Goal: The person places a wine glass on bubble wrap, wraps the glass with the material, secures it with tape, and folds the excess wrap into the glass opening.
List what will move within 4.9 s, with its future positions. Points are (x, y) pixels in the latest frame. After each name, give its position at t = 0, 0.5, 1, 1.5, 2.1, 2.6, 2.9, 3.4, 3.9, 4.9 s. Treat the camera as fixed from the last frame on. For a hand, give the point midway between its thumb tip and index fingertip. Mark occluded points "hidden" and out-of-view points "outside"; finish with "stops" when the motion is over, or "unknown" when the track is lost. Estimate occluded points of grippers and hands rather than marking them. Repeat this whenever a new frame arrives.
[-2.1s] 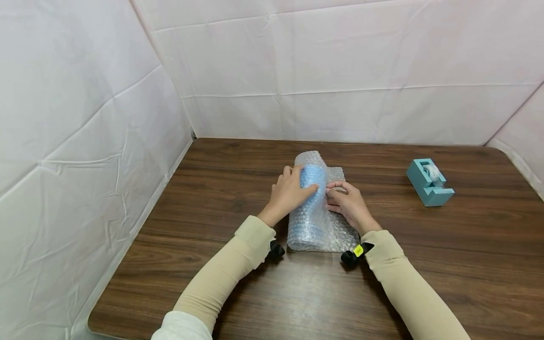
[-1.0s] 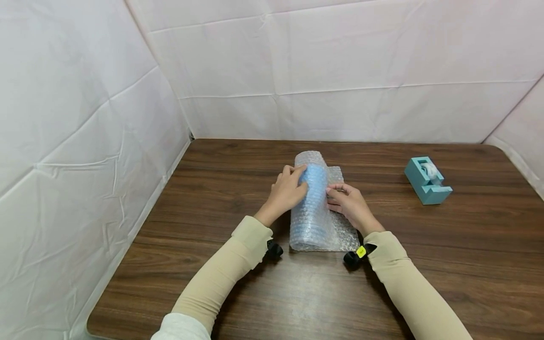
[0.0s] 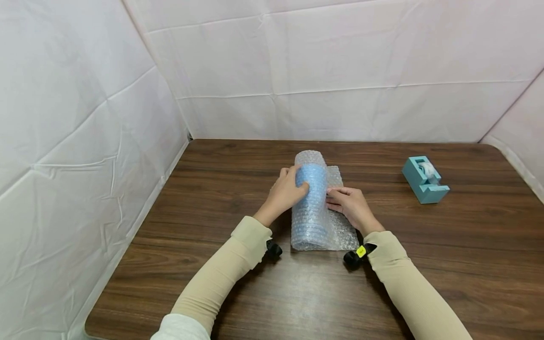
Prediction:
blue wine glass: (313, 192) (315, 192) (316, 191) (319, 192) (321, 193) (322, 192) (323, 192) (324, 192) (326, 192) (331, 193)
bubble wrap sheet: (317, 205) (318, 205) (320, 205) (321, 205) (322, 204) (323, 204) (324, 204) (325, 203) (326, 203) (331, 203)
left hand: (306, 172) (310, 172) (313, 172) (316, 172) (319, 172) (323, 173) (319, 170) (319, 172) (321, 172) (328, 173)
right hand: (327, 189) (329, 191) (331, 187) (334, 187) (337, 186) (338, 186) (338, 185) (337, 186) (337, 187) (344, 186)

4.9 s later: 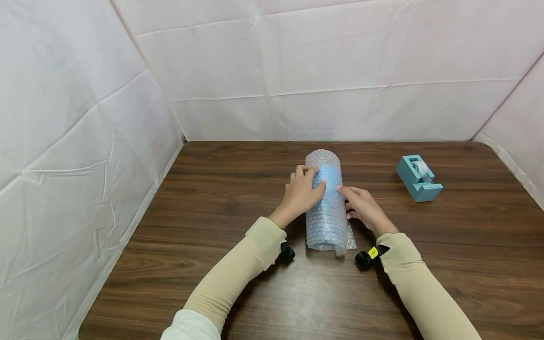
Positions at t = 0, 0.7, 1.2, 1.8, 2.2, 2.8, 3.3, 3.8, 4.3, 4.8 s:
blue wine glass: (326, 194) (328, 193) (327, 193) (324, 193) (321, 190) (314, 192) (311, 192) (312, 193) (309, 194) (307, 195)
bubble wrap sheet: (326, 203) (329, 203) (328, 203) (326, 203) (324, 200) (316, 202) (312, 202) (312, 204) stops
left hand: (323, 174) (327, 175) (325, 176) (322, 175) (313, 173) (303, 176) (297, 176) (298, 173) (300, 175) (300, 178)
right hand: (339, 186) (341, 190) (341, 195) (337, 191) (338, 185) (329, 183) (323, 179) (316, 178) (311, 181) (307, 184)

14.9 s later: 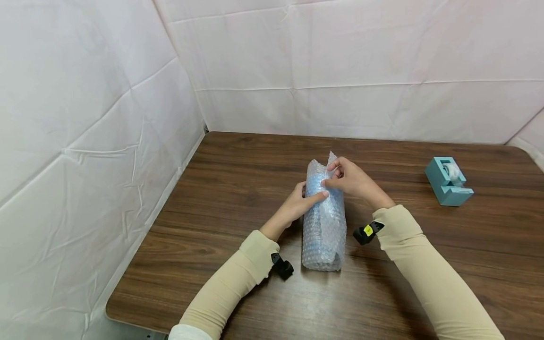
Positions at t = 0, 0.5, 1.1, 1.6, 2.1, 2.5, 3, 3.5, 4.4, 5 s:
blue wine glass: (324, 202) (324, 202) (325, 202) (325, 203) (325, 203) (326, 199) (329, 187) (332, 178) stops
bubble wrap sheet: (325, 214) (325, 214) (325, 214) (326, 214) (326, 214) (325, 210) (328, 197) (335, 180) stops
left hand: (317, 186) (318, 185) (317, 186) (318, 186) (319, 187) (321, 182) (320, 169) (328, 166) (328, 175) (329, 179)
right hand: (327, 177) (330, 172) (335, 169) (336, 171) (331, 181) (332, 180) (334, 166) (340, 160) (341, 170) (340, 174)

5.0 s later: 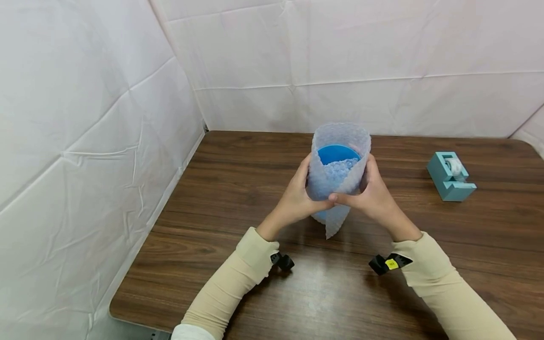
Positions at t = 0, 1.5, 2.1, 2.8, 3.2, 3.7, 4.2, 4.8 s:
bubble wrap sheet: (337, 178) (333, 179) (331, 182) (331, 185) (331, 187) (331, 188) (333, 188) (335, 191)
right hand: (340, 171) (346, 183) (344, 184) (342, 188) (344, 192) (345, 189) (351, 179) (353, 183)

